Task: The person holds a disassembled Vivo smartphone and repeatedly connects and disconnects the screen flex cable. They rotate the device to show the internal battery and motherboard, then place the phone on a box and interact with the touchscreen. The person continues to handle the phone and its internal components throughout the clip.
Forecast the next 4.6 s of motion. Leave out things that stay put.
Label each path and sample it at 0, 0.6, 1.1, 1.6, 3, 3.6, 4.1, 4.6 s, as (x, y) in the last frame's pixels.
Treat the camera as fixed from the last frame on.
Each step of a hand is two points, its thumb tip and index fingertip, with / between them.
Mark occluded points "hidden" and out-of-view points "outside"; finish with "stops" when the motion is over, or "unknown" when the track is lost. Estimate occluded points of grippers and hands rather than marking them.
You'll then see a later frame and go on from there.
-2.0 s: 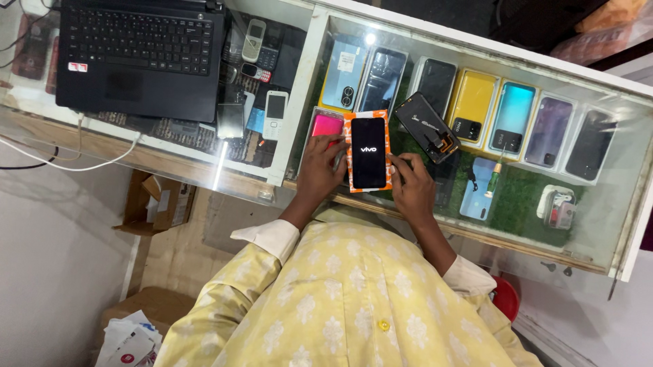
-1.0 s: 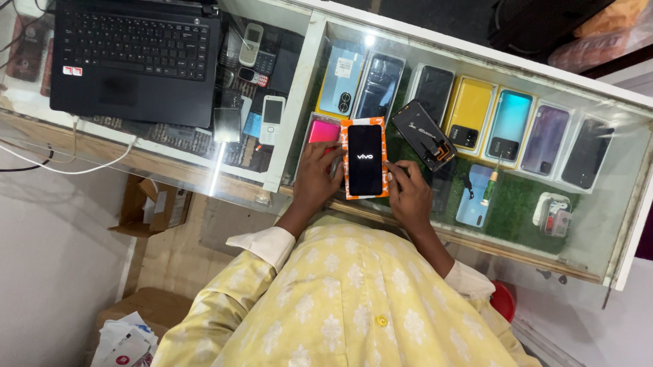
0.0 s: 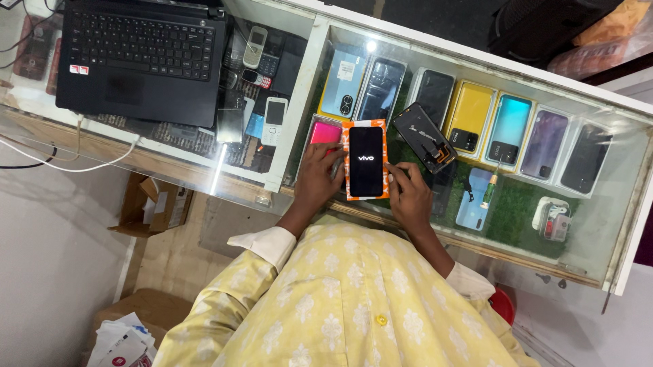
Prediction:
right hand: (385, 165)/(381, 153) (385, 166)/(381, 154) (384, 166)/(379, 152) (384, 164)/(378, 149) (383, 167)/(378, 150) (381, 157)/(378, 148) (375, 150)/(373, 141) (377, 156)/(377, 142)

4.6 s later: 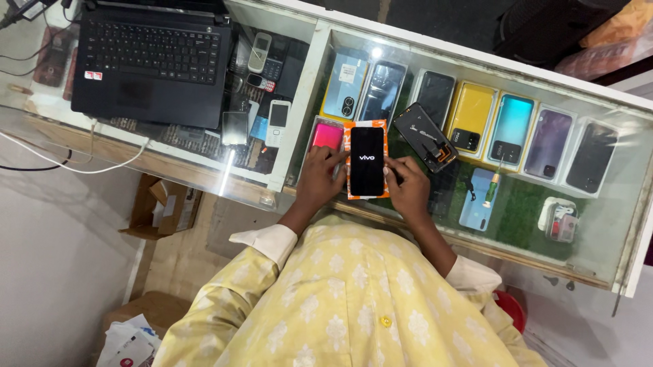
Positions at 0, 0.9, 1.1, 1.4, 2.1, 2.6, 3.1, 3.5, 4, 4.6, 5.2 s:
right hand: (378, 156)/(378, 142) (359, 166)/(375, 140) (363, 161)/(379, 139) (379, 148)/(383, 141) (350, 178)/(358, 147) (355, 166)/(371, 134) (375, 157)/(391, 132) (372, 159)/(386, 139) (370, 165)/(386, 137) stops

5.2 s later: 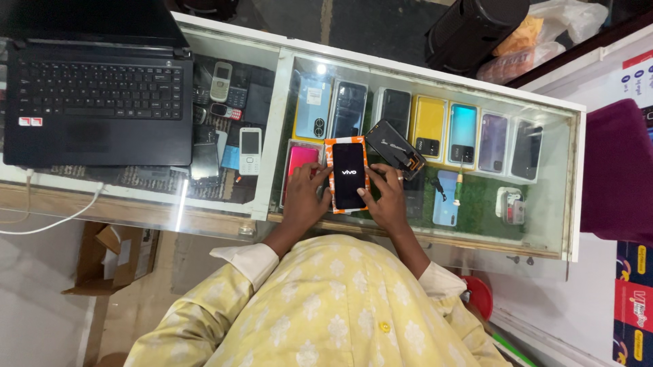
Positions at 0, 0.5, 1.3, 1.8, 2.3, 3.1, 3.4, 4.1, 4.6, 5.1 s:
right hand: (349, 180)/(358, 155) (347, 179)/(358, 152) (351, 174)/(358, 153) (353, 173)/(359, 153) (361, 148)/(374, 109) stops

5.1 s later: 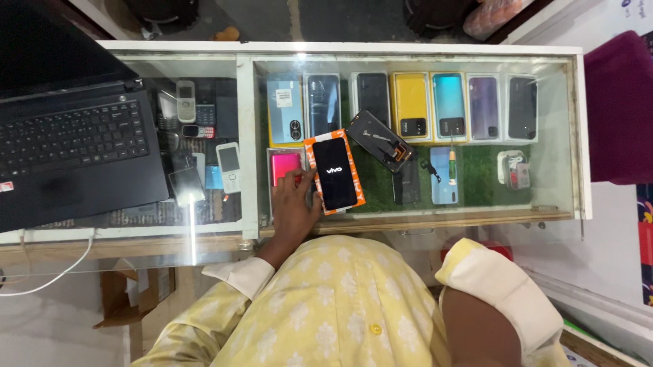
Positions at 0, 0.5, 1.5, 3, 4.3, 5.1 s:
left hand: (318, 193)/(315, 165) (319, 191)/(316, 164) (322, 187)/(322, 152) stops
right hand: (367, 339)/(381, 340) (366, 302)/(370, 299) (334, 161)/(338, 137) (323, 179)/(339, 132) (318, 172)/(343, 136) (332, 169)/(339, 132)

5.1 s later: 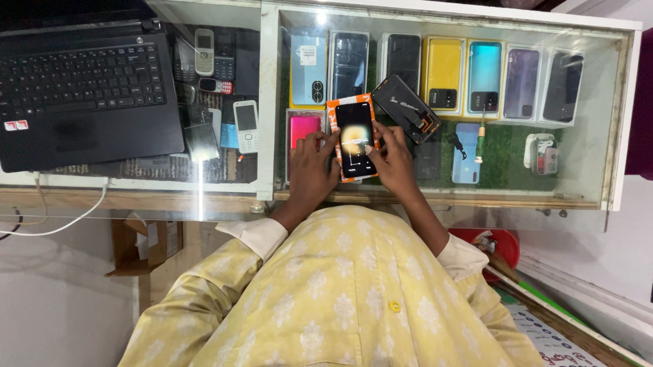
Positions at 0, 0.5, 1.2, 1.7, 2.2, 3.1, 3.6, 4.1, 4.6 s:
black Vivo smartphone with open back: (356, 140) (356, 140) (356, 140) (356, 140) (356, 140) (352, 140) (353, 140) (371, 162) (369, 160)
left hand: (342, 153)/(346, 114) (341, 153)/(347, 114) (342, 153)/(346, 113) (342, 153)/(347, 113) (345, 153)/(343, 113) (351, 149)/(337, 114) (325, 110)/(361, 93) (337, 136)/(381, 127) (340, 141)/(379, 128)
right hand: (354, 137)/(364, 97) (352, 139)/(364, 99) (358, 158)/(365, 101) (356, 158)/(366, 99) (354, 132)/(361, 100) (349, 114)/(352, 106) (358, 147)/(363, 128) (390, 140)/(377, 105) (383, 145)/(371, 112)

